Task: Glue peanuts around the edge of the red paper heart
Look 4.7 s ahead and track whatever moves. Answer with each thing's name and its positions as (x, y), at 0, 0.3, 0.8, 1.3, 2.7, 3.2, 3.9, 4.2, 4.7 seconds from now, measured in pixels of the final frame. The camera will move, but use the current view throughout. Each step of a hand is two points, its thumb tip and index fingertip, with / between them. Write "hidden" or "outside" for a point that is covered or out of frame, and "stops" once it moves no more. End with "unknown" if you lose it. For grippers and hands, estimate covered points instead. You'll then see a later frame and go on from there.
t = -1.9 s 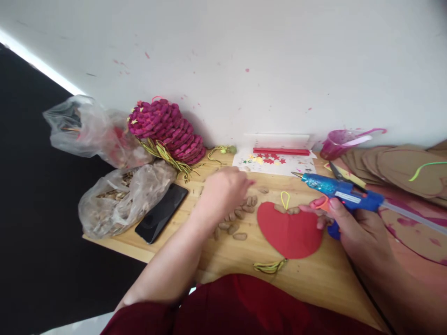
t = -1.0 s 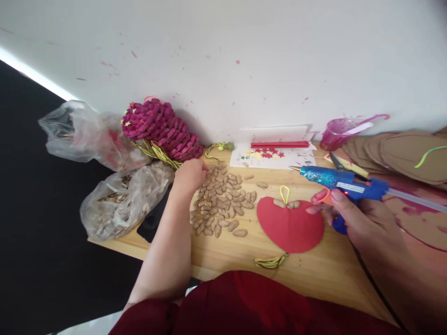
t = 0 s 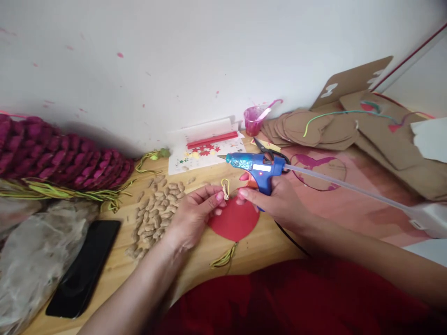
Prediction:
blue hot glue gun: (259, 167) (253, 173) (252, 175) (256, 169) (269, 155) (264, 157) (255, 167) stops
peanut in its shell: (226, 195) (232, 201) (235, 198) (231, 200) (228, 198) (209, 194) (210, 195) (210, 195) (182, 174)
left hand: (227, 195)/(224, 192) (234, 198)/(230, 196) (236, 204)/(232, 198) (231, 203)/(228, 197) (230, 202)/(226, 195) (207, 199)/(210, 193) (203, 197)/(210, 193) (206, 197)/(211, 194) (176, 180)/(180, 177)
right hand: (238, 190)/(241, 180) (235, 201)/(238, 188) (236, 201)/(241, 200) (241, 197)/(239, 183) (251, 177)/(254, 171) (249, 174)/(250, 173) (241, 183)/(245, 181) (240, 185)/(246, 187) (240, 183)/(245, 185)

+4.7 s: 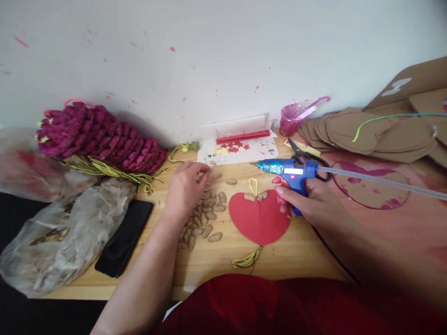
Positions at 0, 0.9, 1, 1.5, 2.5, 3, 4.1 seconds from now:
left hand: (206, 173)/(209, 171) (207, 175)/(211, 173) (206, 174)/(211, 172) (205, 173)/(214, 172) (201, 166)/(199, 173) (189, 158)/(192, 157) (154, 166)/(163, 163)
right hand: (274, 185)/(278, 188) (273, 186)/(285, 198) (273, 186)/(281, 194) (274, 185)/(277, 187) (273, 191)/(290, 205) (271, 191)/(276, 192) (269, 186)/(280, 186)

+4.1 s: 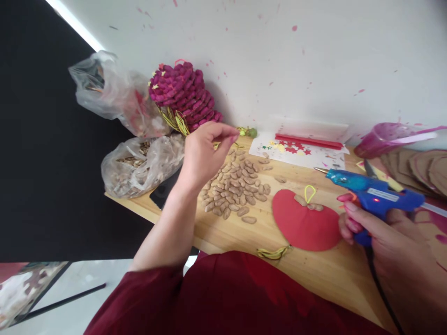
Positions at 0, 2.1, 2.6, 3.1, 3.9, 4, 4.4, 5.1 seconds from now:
blue hot glue gun: (374, 194) (368, 193) (368, 192) (373, 191) (382, 191) (381, 190) (374, 191) (384, 191)
left hand: (234, 135)/(238, 136) (216, 182)/(219, 181) (207, 173)/(210, 174) (216, 173)/(218, 169) (214, 167)/(218, 166) (214, 166)/(216, 170) (211, 164)/(214, 163) (211, 164)/(217, 167)

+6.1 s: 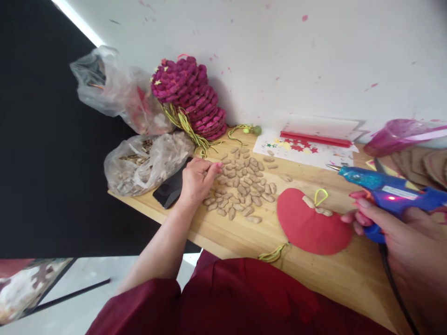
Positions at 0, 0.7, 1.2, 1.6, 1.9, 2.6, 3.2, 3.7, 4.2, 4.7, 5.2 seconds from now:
left hand: (219, 162)/(220, 171) (224, 207)/(227, 195) (214, 191)/(223, 187) (228, 210)/(235, 199) (229, 205)/(235, 196) (237, 189)/(243, 188) (242, 182)/(245, 185) (259, 175)/(262, 177) (263, 174)/(268, 177) (273, 168)/(276, 169) (246, 145)/(249, 147)
right hand: (351, 198)/(360, 205) (347, 198)/(358, 203) (348, 198)/(359, 207) (347, 198)/(361, 207) (348, 198)/(357, 203) (348, 197)/(362, 211) (352, 197)/(360, 213) (355, 195)/(352, 206) (352, 196)/(347, 202) (351, 196)/(346, 204) (351, 196)/(349, 208)

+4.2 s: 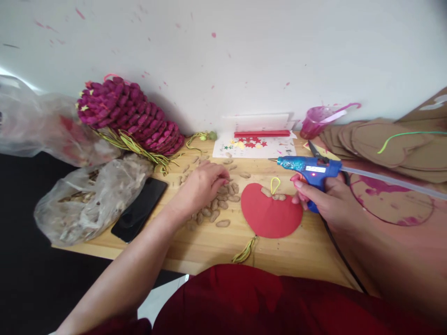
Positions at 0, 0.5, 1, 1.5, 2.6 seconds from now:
left hand: (222, 178)/(228, 179) (232, 169)/(236, 169) (196, 155)/(201, 156) (184, 158)/(189, 166) (202, 163)/(207, 163)
right hand: (292, 180)/(294, 184) (292, 179)/(294, 186) (293, 180)/(297, 189) stops

